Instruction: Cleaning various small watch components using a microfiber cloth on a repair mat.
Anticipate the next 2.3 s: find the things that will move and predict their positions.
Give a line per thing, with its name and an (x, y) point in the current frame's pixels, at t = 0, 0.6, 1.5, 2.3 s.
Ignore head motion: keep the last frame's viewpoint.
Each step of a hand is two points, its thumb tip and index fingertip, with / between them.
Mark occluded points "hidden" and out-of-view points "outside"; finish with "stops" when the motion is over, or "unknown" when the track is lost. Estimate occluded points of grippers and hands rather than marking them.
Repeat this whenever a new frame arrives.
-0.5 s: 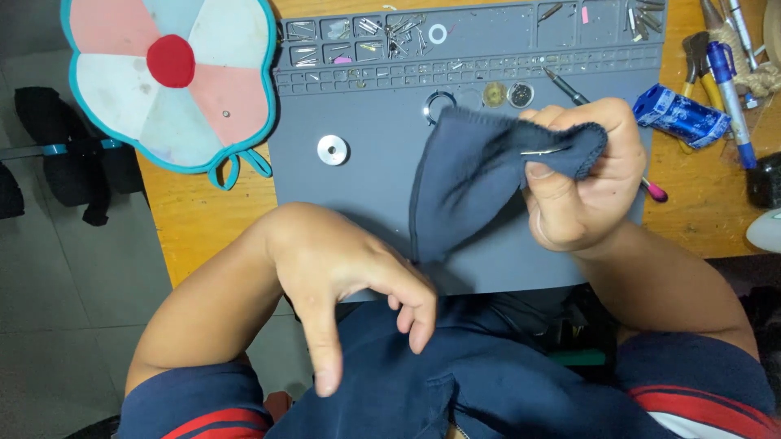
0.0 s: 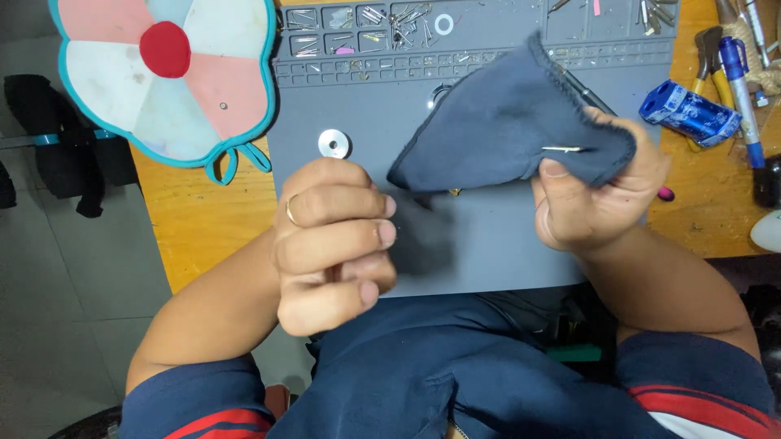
dark blue microfiber cloth: (506, 128) (478, 163) (481, 140) (488, 140)
square gold watch dial: (561, 149) (493, 222) (453, 188) (450, 181)
left hand: (371, 240)/(371, 277) (434, 214)/(451, 184) (450, 207)/(455, 168) (437, 199)/(447, 162)
right hand: (552, 157)/(582, 129) (497, 220)/(506, 209) (475, 184)/(474, 200) (501, 182)/(504, 173)

